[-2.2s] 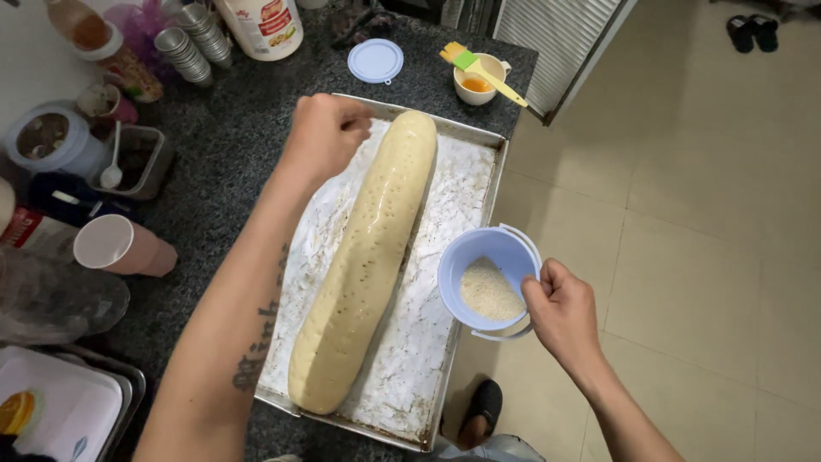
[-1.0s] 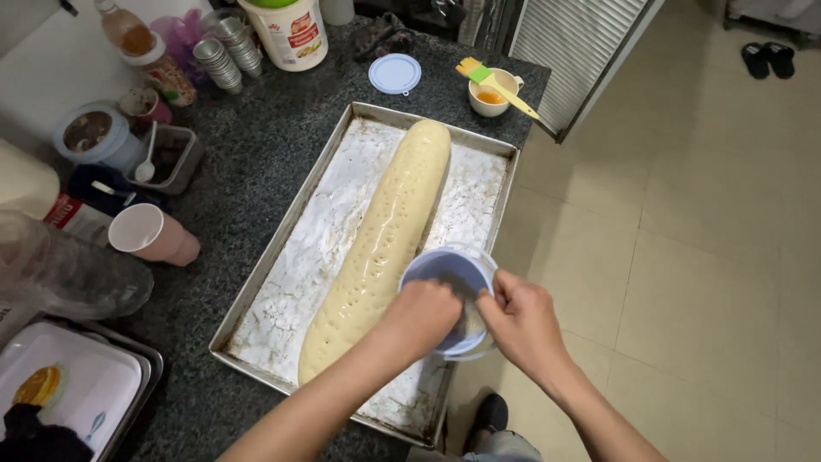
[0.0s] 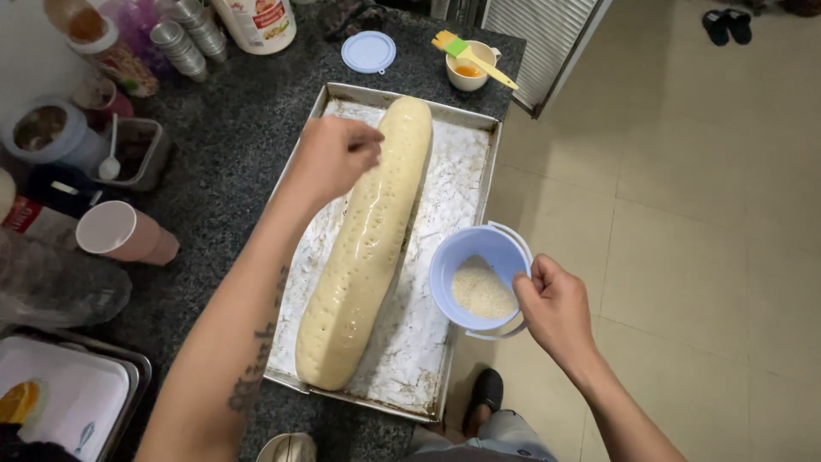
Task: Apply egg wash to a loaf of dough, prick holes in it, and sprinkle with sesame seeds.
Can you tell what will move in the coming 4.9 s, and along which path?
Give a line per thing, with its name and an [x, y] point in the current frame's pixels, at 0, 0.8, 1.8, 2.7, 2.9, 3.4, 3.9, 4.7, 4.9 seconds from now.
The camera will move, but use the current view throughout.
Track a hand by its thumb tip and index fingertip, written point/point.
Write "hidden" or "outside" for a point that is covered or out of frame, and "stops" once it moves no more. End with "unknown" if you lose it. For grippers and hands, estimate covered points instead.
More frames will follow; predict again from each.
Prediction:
small blue plastic bucket: [481, 278] [486, 274] [490, 262] [455, 283] [475, 276] [479, 283] [480, 283] [485, 299] [480, 318]
left hand: [377, 158]/[382, 142] [339, 150]/[348, 138] [389, 154]/[402, 138] [393, 251]/[398, 241] [358, 227]/[366, 213] [326, 195]/[334, 176] [318, 200]/[328, 183] [408, 302]/[421, 281] [476, 337]/[467, 336]
right hand: [520, 281]/[536, 299] [527, 277]/[544, 296] [533, 266]/[543, 284] [492, 283]/[509, 298] [514, 277]/[531, 294] [519, 285]/[537, 304] [522, 284]/[538, 305] [527, 296]/[540, 311] [516, 318]/[532, 328]

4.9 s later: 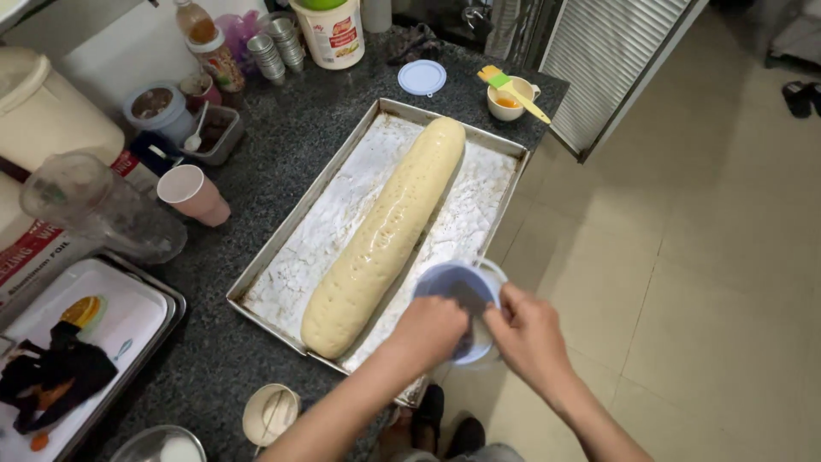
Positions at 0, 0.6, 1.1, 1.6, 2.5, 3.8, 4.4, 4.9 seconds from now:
small blue plastic bucket: [459, 305] [469, 324] [456, 323] [452, 326] [431, 331] [422, 337] [437, 337] [400, 349]
left hand: [457, 330]/[450, 329] [446, 331]/[452, 327] [337, 248]/[346, 231] [315, 233]/[326, 218] [320, 299]/[336, 281] [289, 327]/[302, 312] [299, 276]/[313, 263] [329, 346]/[357, 330]
right hand: [491, 312]/[504, 323] [501, 325]/[514, 340] [494, 326]/[507, 344] [491, 329]/[505, 349] [469, 332]/[479, 348] [460, 337]/[475, 356] [475, 338]/[491, 359] [435, 348]/[448, 364]

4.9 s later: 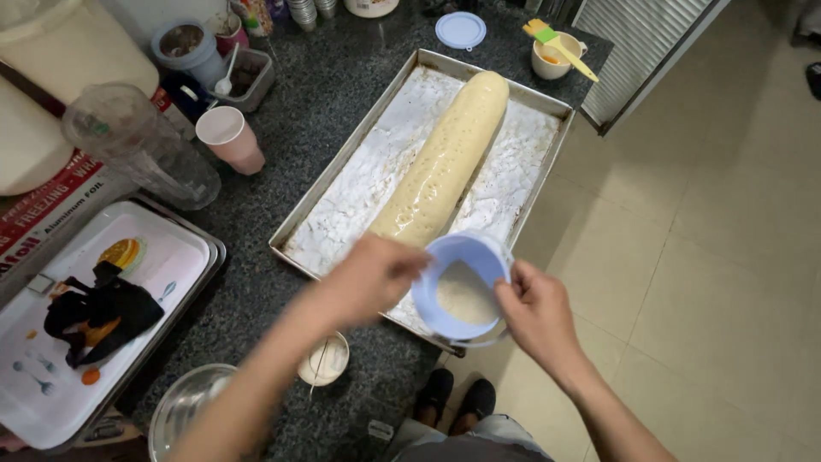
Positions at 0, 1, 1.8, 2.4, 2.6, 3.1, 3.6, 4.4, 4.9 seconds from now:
small blue plastic bucket: [463, 287] [464, 282] [508, 274] [579, 260] [609, 239] [611, 201] [581, 135] [592, 49] outside
left hand: [405, 278]/[428, 265] [336, 252]/[346, 236] [364, 192]/[373, 184] [407, 161]/[414, 147] [416, 161]/[419, 157] [579, 226]/[570, 223] [556, 174]/[548, 179] [494, 11]/outside outside
right hand: [499, 287]/[512, 302] [501, 283]/[517, 298] [547, 275]/[564, 296] [620, 262]/[632, 281] [649, 244]/[664, 265] [636, 205]/[647, 216] [606, 137]/[620, 148] [623, 52]/[633, 63] outside

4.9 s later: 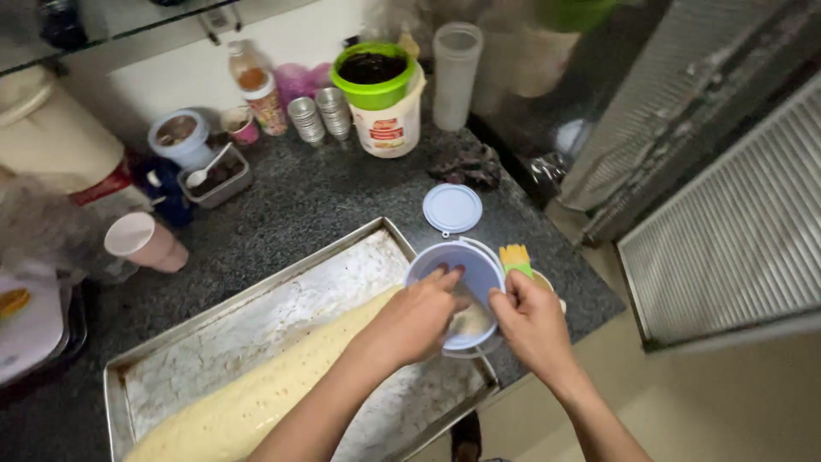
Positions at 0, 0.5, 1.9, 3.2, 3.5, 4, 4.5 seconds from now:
small blue plastic bucket: [455, 293] [451, 226] hidden [431, 189] stops
rectangular metal baking tray: [295, 372] [295, 372] [295, 372] [295, 372] [295, 372] [298, 386] [309, 445]
long loaf of dough: [282, 382] [282, 382] [282, 382] [282, 382] [282, 382] [286, 376] [295, 438]
left hand: [447, 308]/[473, 298] [426, 257]/[454, 245] outside outside [88, 431]/[88, 437] [107, 435]/[102, 451] outside
right hand: [494, 294]/[510, 313] [481, 217]/[495, 224] [185, 415]/[217, 434] [206, 449]/outside [333, 427]/outside [403, 447]/[412, 456] [445, 413]/[439, 427]

